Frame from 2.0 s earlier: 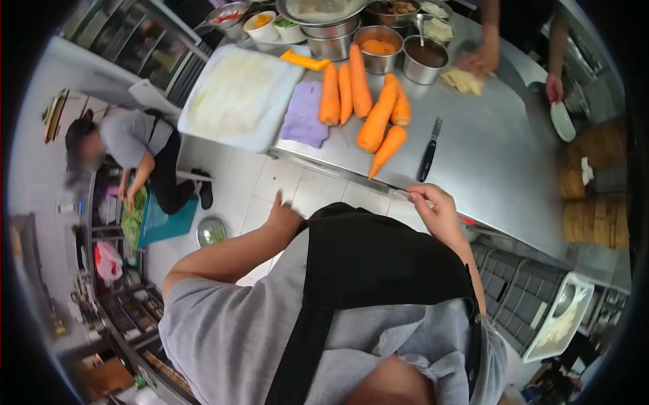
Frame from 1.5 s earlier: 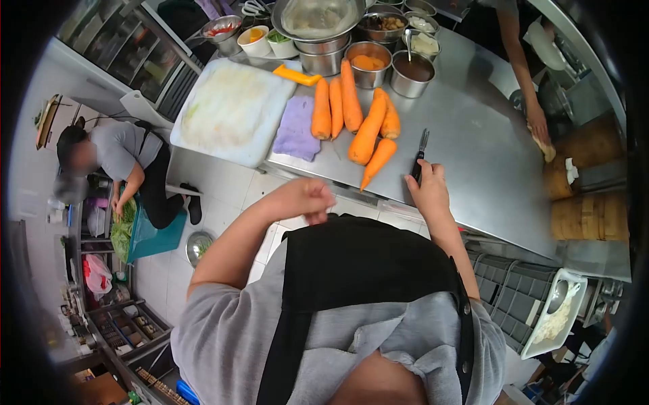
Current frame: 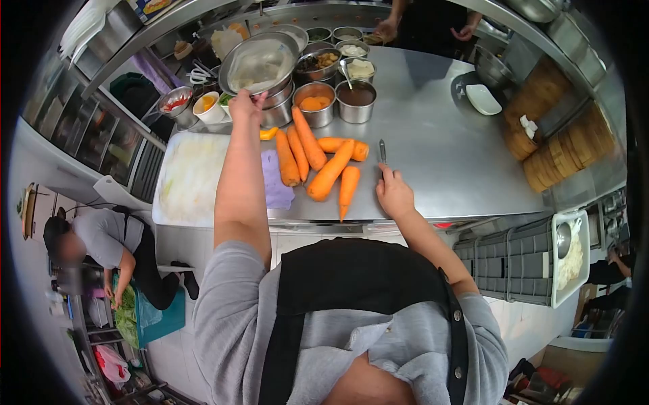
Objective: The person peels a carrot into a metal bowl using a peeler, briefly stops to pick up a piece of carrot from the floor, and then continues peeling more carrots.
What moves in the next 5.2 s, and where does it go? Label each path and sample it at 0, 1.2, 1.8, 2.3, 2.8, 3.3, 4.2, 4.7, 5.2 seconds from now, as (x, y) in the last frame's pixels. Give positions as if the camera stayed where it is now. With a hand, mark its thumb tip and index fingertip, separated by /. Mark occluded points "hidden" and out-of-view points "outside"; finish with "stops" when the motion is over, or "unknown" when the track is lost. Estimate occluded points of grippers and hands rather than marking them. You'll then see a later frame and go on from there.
black-handled peeler: (383, 162) (431, 199) (433, 194) (438, 193) (429, 182) (397, 177) (408, 164) (390, 173) (399, 159)
wide metal bowl: (259, 65) (399, 162) stops
short tapered carrot: (348, 190) (348, 190) (354, 187) (343, 170) (394, 148) (383, 146) (396, 174) (379, 149) (390, 154)
clear plastic bag: (259, 65) (409, 156) (412, 162) stops
left hand: (248, 90)/(250, 89) (367, 184)/(358, 181) (346, 196)/(339, 173) (345, 159)/(342, 143) (367, 142)/(376, 147) (371, 134)/(383, 142) (381, 158)/(391, 170) (367, 133)/(378, 140) (374, 134)/(385, 141)
right hand: (382, 183)/(382, 165) (427, 204)/(431, 192) (422, 193)/(430, 186) (438, 187)/(437, 185) (427, 188)/(425, 175) (403, 190)/(407, 183) (408, 158)/(410, 165) (396, 182)/(401, 181) (401, 168)/(407, 169)

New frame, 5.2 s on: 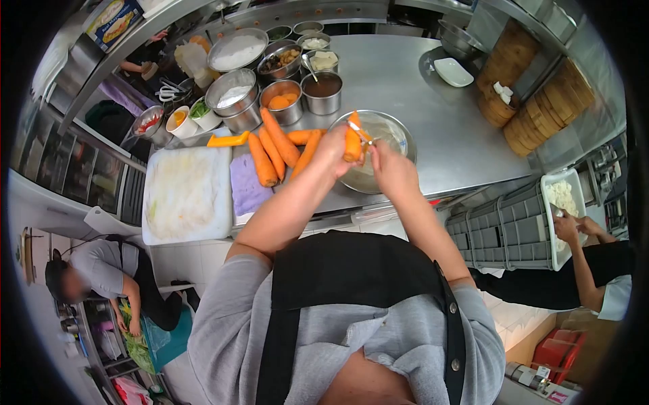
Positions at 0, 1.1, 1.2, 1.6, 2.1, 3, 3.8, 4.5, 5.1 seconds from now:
black-handled peeler: (369, 142) (363, 147) (363, 146) (371, 133) (377, 141) (360, 138) (357, 144) (379, 127) (356, 148)
short tapered carrot: (353, 138) (344, 124) (342, 123) (353, 140) (350, 157) (344, 142) (336, 133) (364, 138) (342, 127)
left hand: (342, 121)/(355, 127) (333, 108)/(343, 115) (332, 107)/(341, 113) (344, 121)/(355, 128) (344, 135)/(356, 145) (338, 119)/(348, 127) (327, 115)/(339, 121) (354, 117)/(366, 124) (333, 110)/(344, 118)
right hand: (373, 151)/(380, 152) (372, 158)/(381, 161) (372, 157)/(381, 159) (375, 138)/(381, 141) (375, 138)/(378, 143) (364, 145)/(371, 153) (364, 152)/(369, 154) (381, 134)/(388, 137) (365, 155)/(373, 156)

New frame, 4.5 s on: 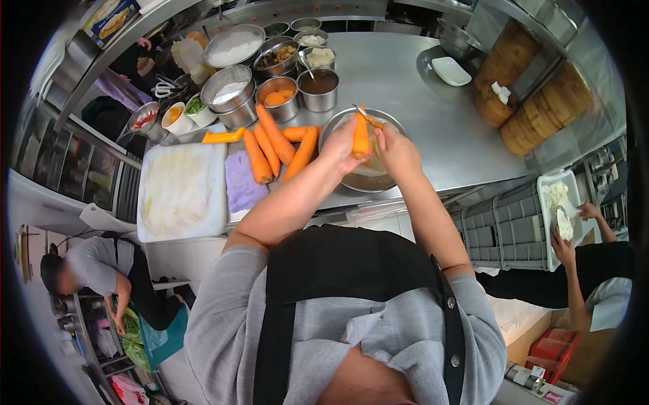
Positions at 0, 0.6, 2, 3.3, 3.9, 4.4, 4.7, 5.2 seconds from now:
black-handled peeler: (375, 125) (352, 145) (354, 142) (357, 129) (352, 140) (368, 123) (355, 136) (363, 130)
short tapered carrot: (360, 136) (337, 125) (337, 120) (345, 151) (335, 122) (343, 141) (329, 116) (349, 129)
left hand: (350, 115)/(362, 122) (329, 107)/(340, 116) (326, 106)/(331, 110) (337, 132)/(346, 136) (324, 108)/(334, 111) (332, 126)/(346, 133) (317, 103)/(331, 108) (340, 112)/(350, 117)
right hand: (377, 132)/(384, 135) (361, 153)/(368, 153) (361, 152)/(370, 151) (364, 138)/(368, 138) (363, 153)/(368, 151) (374, 135)/(380, 133) (363, 150)/(368, 146) (369, 145)/(375, 140)

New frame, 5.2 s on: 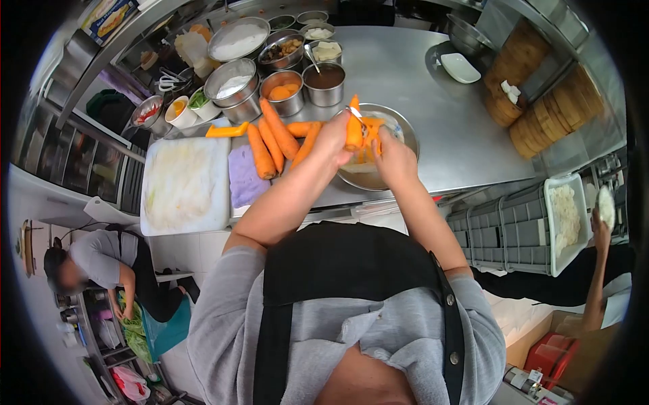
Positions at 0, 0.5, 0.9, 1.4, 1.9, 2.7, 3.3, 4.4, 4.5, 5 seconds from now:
black-handled peeler: (369, 127) (368, 121) (354, 140) (368, 121) (352, 138) (368, 124) (352, 139) (353, 139) (355, 139) (366, 127)
short tapered carrot: (354, 126) (341, 152) (331, 113) (355, 145) (326, 114) (345, 160) (335, 114) (332, 117) (336, 120) (332, 136)
left hand: (345, 108)/(356, 113) (331, 136)/(346, 142) (321, 101)/(334, 106) (348, 126)/(363, 135) (321, 98)/(329, 104) (341, 135)/(353, 148) (325, 100)/(336, 105) (325, 100)/(337, 109) (330, 102)/(341, 111) (324, 116)/(339, 125)
right hand: (374, 142)/(380, 138) (374, 132)/(379, 131) (365, 155)/(373, 153) (375, 134)/(381, 131) (361, 152)/(368, 147) (372, 134)/(378, 134) (362, 153)/(371, 150) (363, 155)/(370, 147) (364, 155)/(371, 148) (372, 140)/(378, 135)

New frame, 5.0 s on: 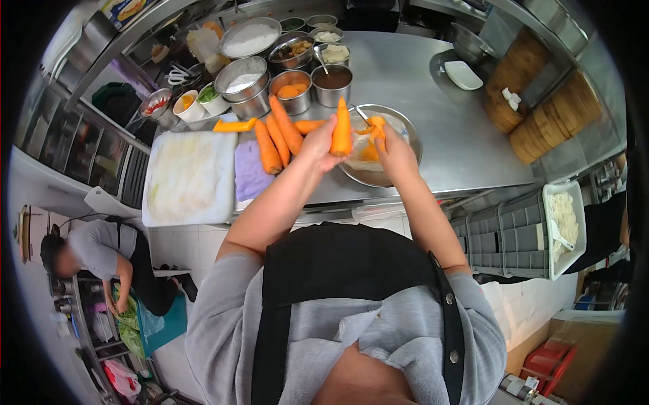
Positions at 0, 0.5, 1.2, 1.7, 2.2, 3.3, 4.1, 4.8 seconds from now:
black-handled peeler: (372, 126) (364, 136) (369, 127) (374, 126) (374, 124) (387, 138) (401, 142) (395, 137)
short tapered carrot: (342, 130) (347, 114) (340, 118) (358, 122) (324, 128) (203, 167) stops
left hand: (333, 114)/(346, 123) (338, 99)/(349, 106) (326, 105)/(342, 111) (351, 102)/(361, 112) (314, 113)/(325, 122) (337, 141)/(334, 124) (373, 147)/(374, 140) (385, 133)/(388, 136)
right hand: (378, 138)/(384, 134) (373, 153)/(379, 145) (377, 140)/(379, 141) (379, 142)/(383, 140) (381, 135)/(384, 132) (404, 141)/(404, 136) (409, 149)/(414, 148) (401, 144)/(401, 157)

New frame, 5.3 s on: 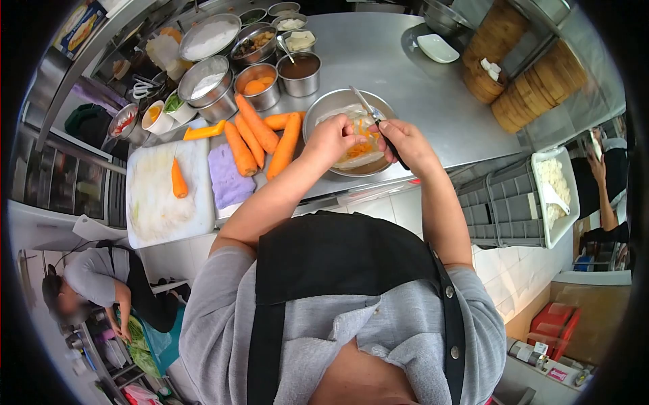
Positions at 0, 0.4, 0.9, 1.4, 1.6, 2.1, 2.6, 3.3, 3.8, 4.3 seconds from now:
black-handled peeler: (377, 122) (365, 124) (368, 124) (353, 126) (363, 119) (393, 116) (421, 121) (418, 117) (370, 109) (384, 111)
clear plastic bag: (356, 138) (356, 138) (356, 138) (356, 138) (356, 138) (350, 130) (347, 125) (361, 134) (344, 130) (347, 139)
left hand: (358, 136)/(351, 131) (356, 122)/(355, 125) (352, 126)/(347, 123) (347, 125)/(342, 122) (349, 130)/(343, 129) (367, 157)/(364, 151) (393, 148)/(393, 140) (376, 94)/(373, 90) (359, 162)/(343, 157) (319, 127)/(314, 118)
right hand: (383, 124)/(372, 133) (372, 130)/(364, 137) (376, 136)/(380, 126) (361, 141)/(368, 133) (369, 133)/(377, 125) (394, 130)/(402, 130) (416, 134)/(421, 138) (411, 131)/(413, 133) (363, 130)/(367, 127) (379, 127)/(382, 125)

